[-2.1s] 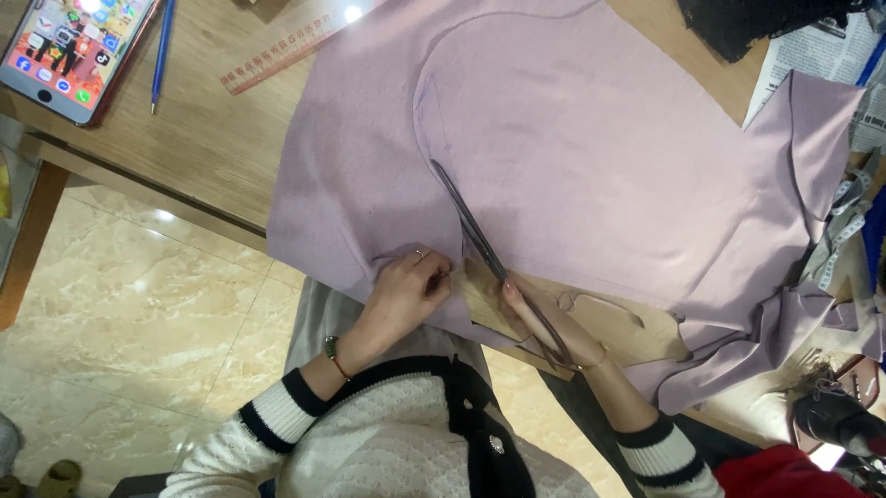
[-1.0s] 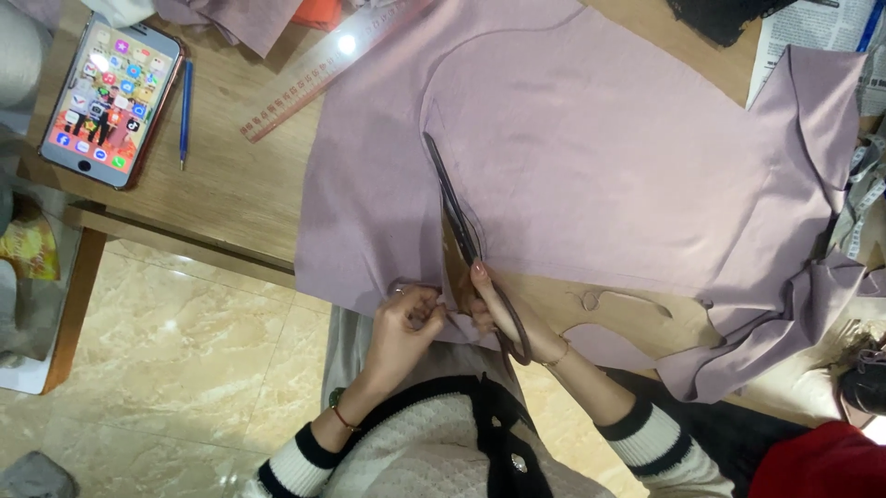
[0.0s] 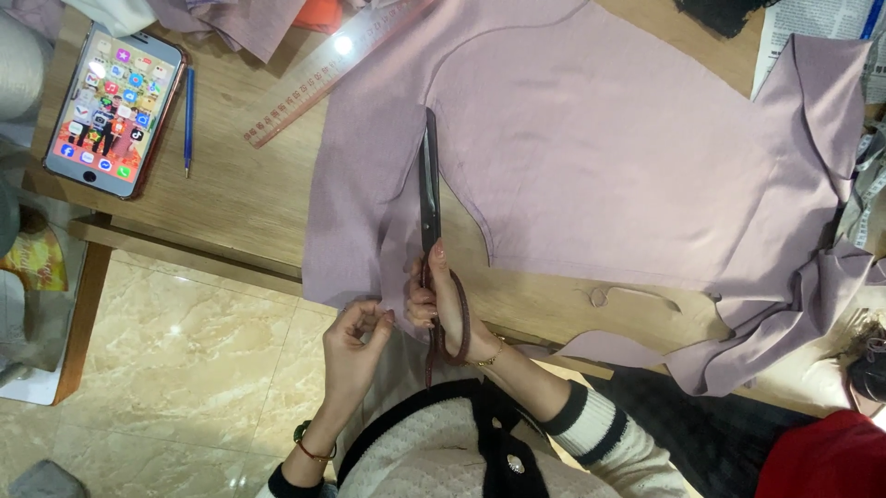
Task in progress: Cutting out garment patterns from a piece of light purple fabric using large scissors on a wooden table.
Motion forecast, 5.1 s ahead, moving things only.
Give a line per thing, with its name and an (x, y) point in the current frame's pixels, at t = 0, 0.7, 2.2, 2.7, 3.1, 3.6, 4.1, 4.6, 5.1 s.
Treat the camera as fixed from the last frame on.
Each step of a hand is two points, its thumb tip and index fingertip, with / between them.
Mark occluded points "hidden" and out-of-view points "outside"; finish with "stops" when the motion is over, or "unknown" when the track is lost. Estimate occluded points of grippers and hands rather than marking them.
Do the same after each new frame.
large dark tailor's scissors: (432, 238) (413, 223) (742, 300) (848, 256) (866, 196) (834, 186) (830, 167) (831, 160) (812, 137)
clear ruler with red markings: (401, 22) (401, 22) (418, 47) hidden hidden hidden hidden hidden hidden
left hand: (391, 315)/(388, 314) (382, 314)/(381, 310) (611, 257)/(628, 209) (746, 224)/(761, 178) (755, 232)/(772, 180) (749, 223)/(761, 170) (718, 156)/(714, 106) (713, 136)/(708, 89) (691, 100)/(674, 55)
right hand: (442, 256)/(410, 265) (418, 239)/(386, 245) (770, 312)/(718, 314) (869, 255)/(817, 265) outside/(843, 190) (860, 202)/(820, 182) (859, 187)/(816, 163) (851, 173)/(800, 162) (839, 152)/(783, 137)

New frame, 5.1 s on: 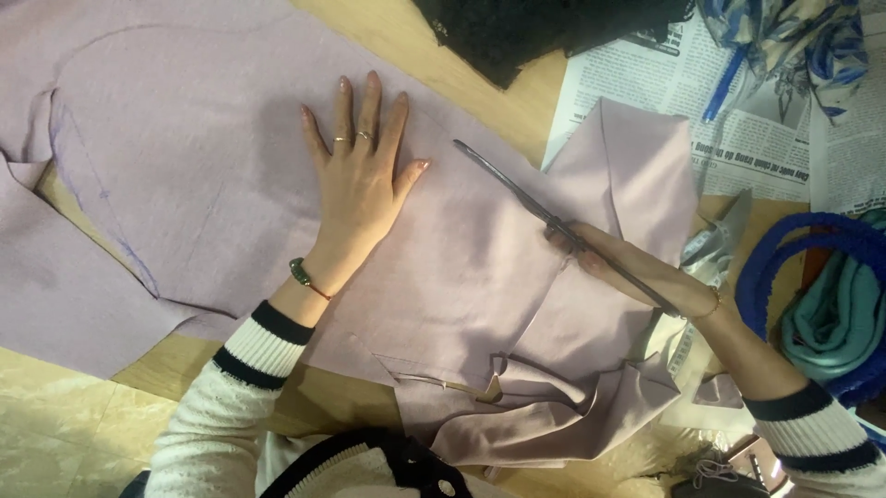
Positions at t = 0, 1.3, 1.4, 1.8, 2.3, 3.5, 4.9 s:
large dark tailor's scissors: (565, 232) (488, 168) (485, 166) (458, 142) (443, 131) (303, 349) outside
light purple fabric sheet: (325, 201) (325, 201) (325, 201) (325, 201) (325, 201) (286, 239) (230, 188)
left hand: (432, 157)/(403, 97) (340, 90)/(298, 20) (334, 86)/(292, 17) (333, 83)/(280, 11) (332, 81)/(276, 8) outside outside
right hand: (579, 259)/(545, 224) (502, 173)/(455, 173) (490, 181)/(466, 186) (462, 159)/(466, 184) (447, 146)/(447, 180) (312, 390)/(297, 329) outside

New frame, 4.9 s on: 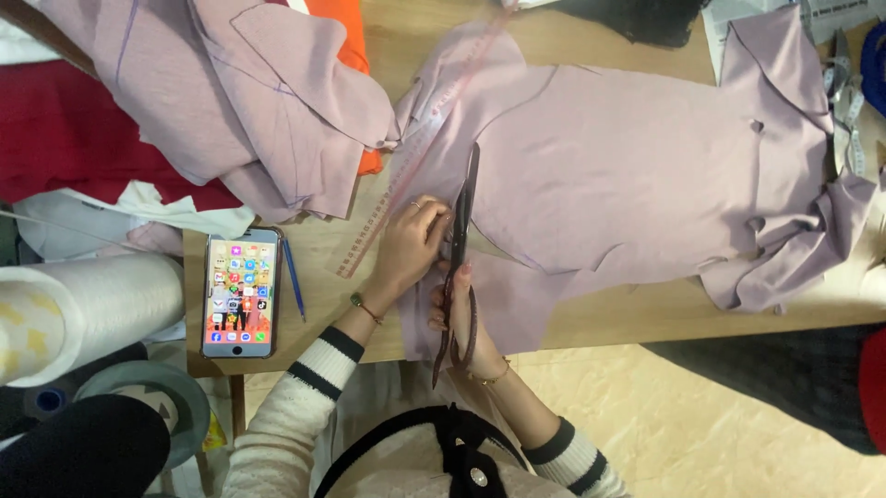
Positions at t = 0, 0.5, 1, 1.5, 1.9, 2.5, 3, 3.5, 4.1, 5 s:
large dark tailor's scissors: (458, 256) (450, 253) (451, 254) (449, 253) (447, 247) (434, 230) (429, 213) (426, 195) (433, 178) (437, 167)
clear ruler with red markings: (436, 125) (436, 125) (436, 125) (436, 125) (436, 125) (436, 125) (438, 106) (443, 95) (456, 82) (452, 89)
left hand: (453, 218)/(450, 217) (448, 209)/(445, 211) (448, 207)/(444, 208) (443, 202)/(439, 206) (440, 202)/(434, 205) (430, 197)/(427, 200) (415, 158)/(424, 147) (411, 163)/(415, 156) stops
right hand: (471, 261)/(434, 267) (458, 258)/(426, 277) (453, 255)/(434, 280) (450, 253)/(429, 273) (448, 245)/(422, 261) (445, 228)/(403, 243) (441, 205)/(400, 214) (439, 187)/(399, 197) (445, 170)/(405, 177) (453, 159)/(411, 164)

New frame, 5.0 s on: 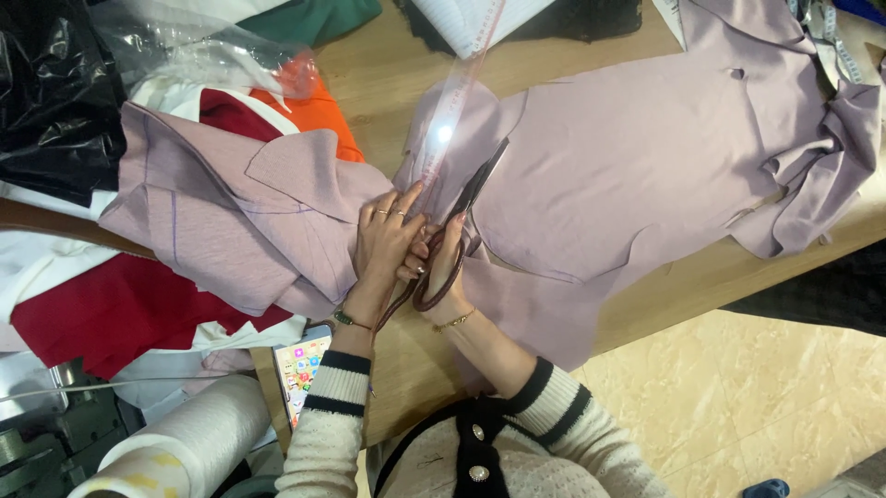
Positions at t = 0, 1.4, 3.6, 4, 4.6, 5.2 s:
large dark tailor's scissors: (450, 221) (469, 228) hidden (721, 277) (705, 278) (708, 272)
light purple fabric sheet: (606, 166) (606, 170) (645, 186) stops
left hand: (425, 221)/(423, 217) (429, 223)/(426, 218) (867, 318)/(866, 327) unknown
right hand: (462, 211)/(426, 225) (483, 214)/(446, 234) unknown

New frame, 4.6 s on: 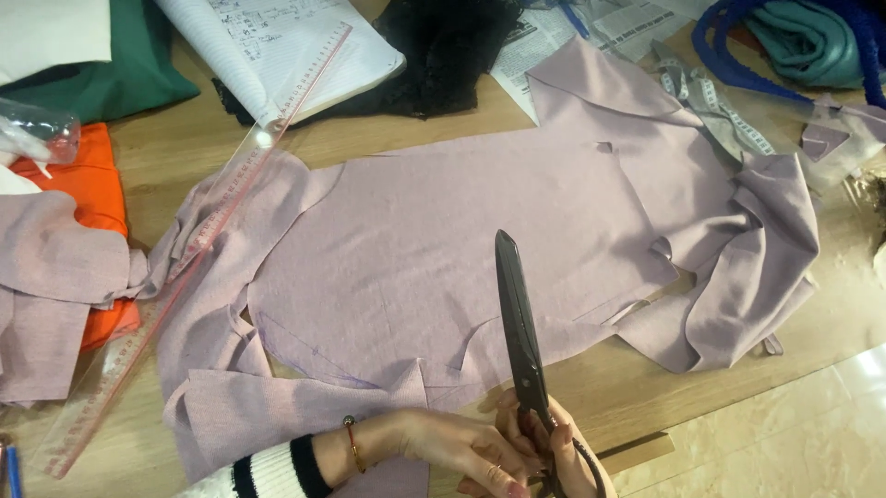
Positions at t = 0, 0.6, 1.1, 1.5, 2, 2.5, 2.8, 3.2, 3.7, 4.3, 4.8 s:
large dark tailor's scissors: (530, 385) (525, 374) (528, 376) (530, 374) (562, 262) (558, 210) (550, 174) (543, 178) (537, 196) (420, 60) (388, 79)
light purple fabric sheet: (443, 256) (443, 256) (443, 256) (443, 256) (445, 246) (445, 251) (445, 251) (437, 247) (424, 279) (421, 251) (426, 250)
left hand: (521, 492)/(496, 496) (520, 479)/(545, 493) (520, 481)/outside outside/(518, 494) (440, 443)/(414, 403) (412, 333)/(393, 292) (351, 302)/(310, 277) (333, 312)/(289, 291) (324, 327)/(284, 304) (387, 221)/(342, 186) (381, 224)/(333, 193)
right hand: (566, 427)/(499, 403) (560, 418)/(495, 397) (563, 415)/(499, 402) (546, 412)/(511, 424) (552, 300)/(571, 286) (547, 244)/(567, 223) (541, 199)/(557, 178) (545, 205)/(555, 177) (559, 214)/(552, 189) (429, 55)/(420, 88) (401, 56)/(399, 98)

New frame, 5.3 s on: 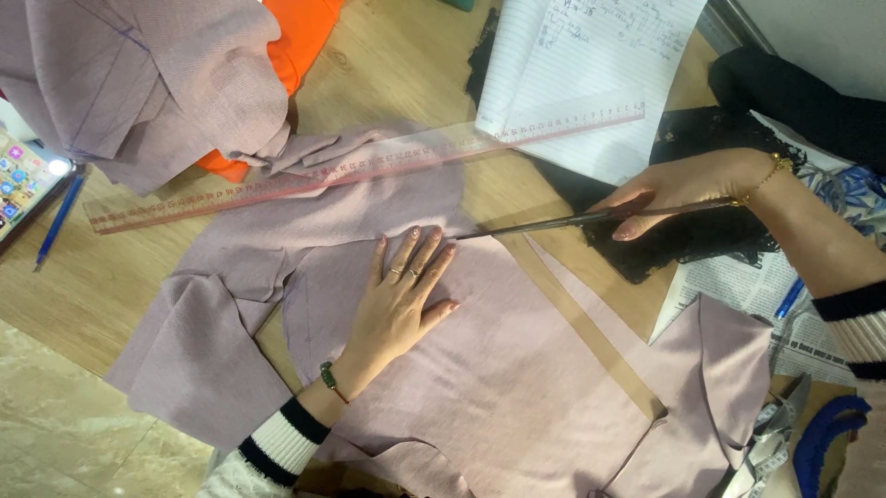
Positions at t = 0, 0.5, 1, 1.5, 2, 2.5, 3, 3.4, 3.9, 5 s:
large dark tailor's scissors: (598, 216) (596, 227) (585, 242) (576, 251) (565, 260) (559, 265) (545, 268) (538, 270) (536, 267) (553, 229)
left hand: (458, 303)/(453, 246) (458, 301)/(453, 246) (445, 293)/(432, 241) (443, 292)/(426, 238) (431, 287)/(415, 234) (428, 284)/(411, 231) (427, 283)/(406, 229) (427, 282)/(404, 228) (428, 281)/(404, 228) (214, 359)/(204, 346)
right hand: (620, 242)/(584, 227) (616, 253)/(590, 249) (596, 268)/(600, 266) (587, 277)/(568, 271) (561, 285)/(552, 264) (557, 286)/(555, 274) (539, 286)/(536, 277) (536, 284)/(534, 285) (528, 283)/(539, 286) (498, 331)/(525, 307)

